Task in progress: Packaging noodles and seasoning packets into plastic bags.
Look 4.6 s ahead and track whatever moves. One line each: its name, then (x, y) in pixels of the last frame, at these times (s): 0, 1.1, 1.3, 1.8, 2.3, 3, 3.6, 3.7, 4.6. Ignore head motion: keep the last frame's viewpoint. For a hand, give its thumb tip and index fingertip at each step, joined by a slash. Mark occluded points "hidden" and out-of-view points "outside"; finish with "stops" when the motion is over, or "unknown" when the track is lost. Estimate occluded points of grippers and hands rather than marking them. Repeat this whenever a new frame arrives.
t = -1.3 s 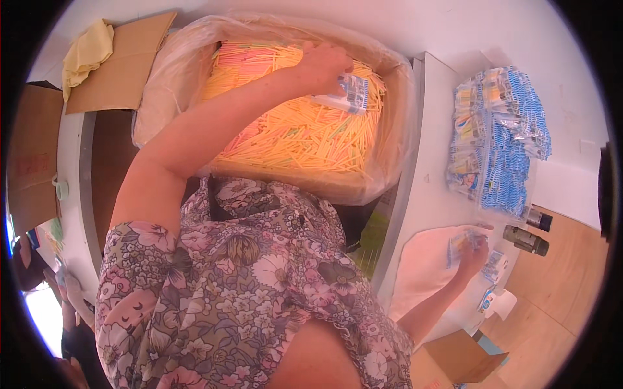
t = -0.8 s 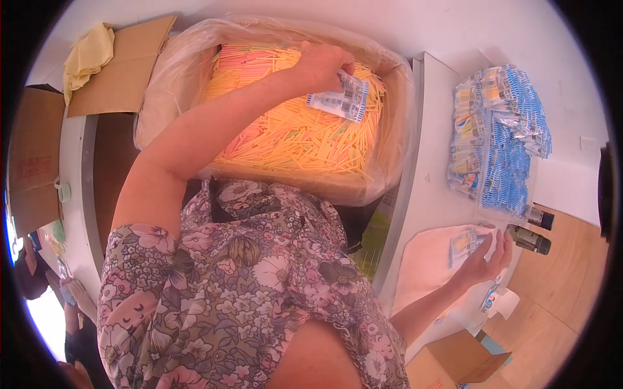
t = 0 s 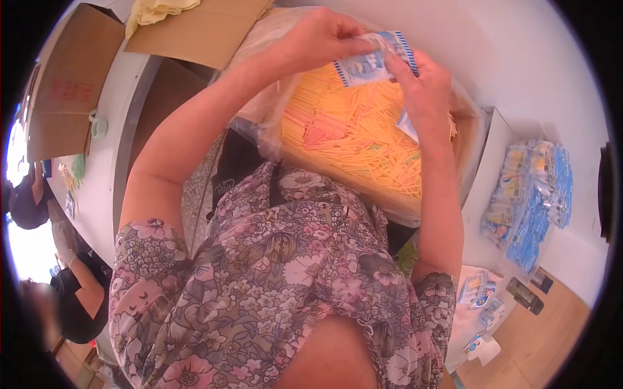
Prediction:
blue and white plastic packet: (375, 58) (321, 109) (349, 135) (392, 157) (379, 146) (309, 142) (390, 159) (383, 147) (402, 152)
bunch of yellow noodle sticks: hidden hidden (352, 86) (390, 117) (367, 103) (284, 106) hidden hidden hidden
left hand: (371, 52)/(368, 52) (300, 102)/(296, 100) (333, 120)/(336, 114) (378, 145)/(379, 142) (361, 135)/(363, 130) (290, 140)/(294, 134) (372, 155)/(375, 153) (373, 147)/(375, 146) (382, 155)/(391, 149)
right hand: (388, 57)/(388, 58) (354, 97)/(354, 96) (365, 109)/(362, 104) (382, 127)/(394, 106) (377, 109)/(382, 110) (334, 95)/(336, 96) (382, 113)/(389, 114) (409, 123)/(415, 130) (420, 119)/(425, 132)

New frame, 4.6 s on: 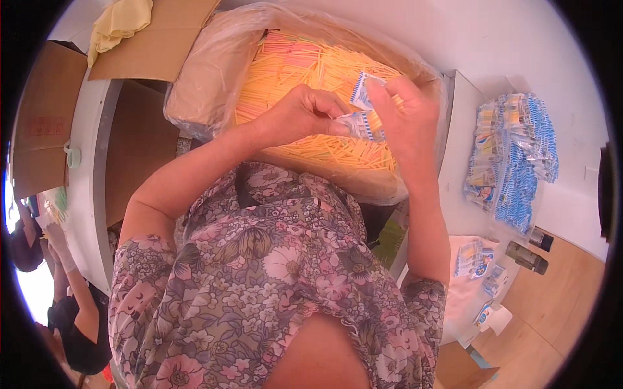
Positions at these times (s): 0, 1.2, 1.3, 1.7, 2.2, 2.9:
blue and white plastic packet: (360, 124) (482, 257) (483, 254) stops
blue and white plastic packet: (368, 91) (368, 91) (373, 91) (374, 82) (392, 78) (252, 16)
left hand: (343, 134)/(351, 126) (356, 92)/(374, 72) (355, 91)/(371, 73) (363, 81)/(365, 66) (375, 83)/(378, 73) (243, 23)/(247, 21)
right hand: (373, 88)/(382, 101) (480, 254)/(488, 255) (483, 250)/(491, 251) (483, 233)/(489, 228) (406, 90)/(421, 81) (269, 54)/(270, 42)

